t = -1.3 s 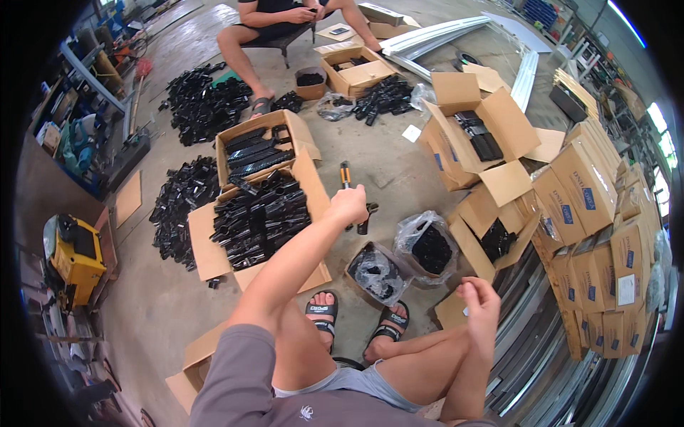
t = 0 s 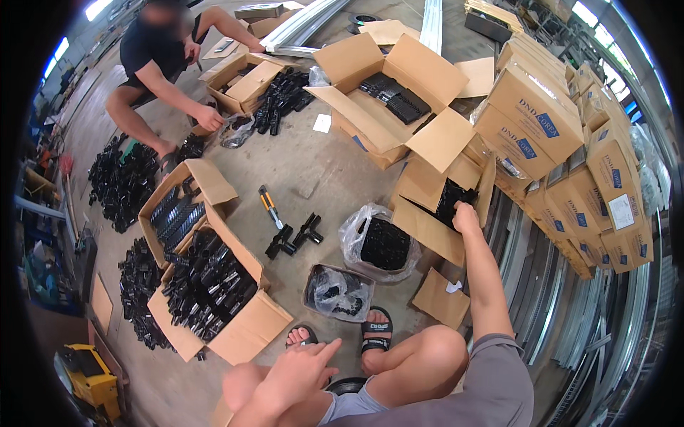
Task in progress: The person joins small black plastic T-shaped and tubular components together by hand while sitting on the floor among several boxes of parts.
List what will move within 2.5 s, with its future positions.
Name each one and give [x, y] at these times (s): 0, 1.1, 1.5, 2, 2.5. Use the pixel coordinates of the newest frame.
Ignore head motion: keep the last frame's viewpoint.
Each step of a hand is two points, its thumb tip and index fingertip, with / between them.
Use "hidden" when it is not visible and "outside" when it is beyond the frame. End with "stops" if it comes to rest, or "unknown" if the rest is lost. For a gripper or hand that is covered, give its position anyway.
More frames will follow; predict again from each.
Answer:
bunch of black plastic connector parts: [462, 201] [458, 201] [459, 198] [440, 219] [360, 298]
left hand: [333, 372]/[338, 343] [333, 355]/[337, 323] [341, 353]/[342, 322] [360, 339]/[354, 298] [346, 326]/[341, 291]
right hand: [459, 213]/[457, 205] [459, 213]/[457, 204] [462, 208]/[462, 199] [451, 208]/[452, 197] [365, 280]/[359, 262]

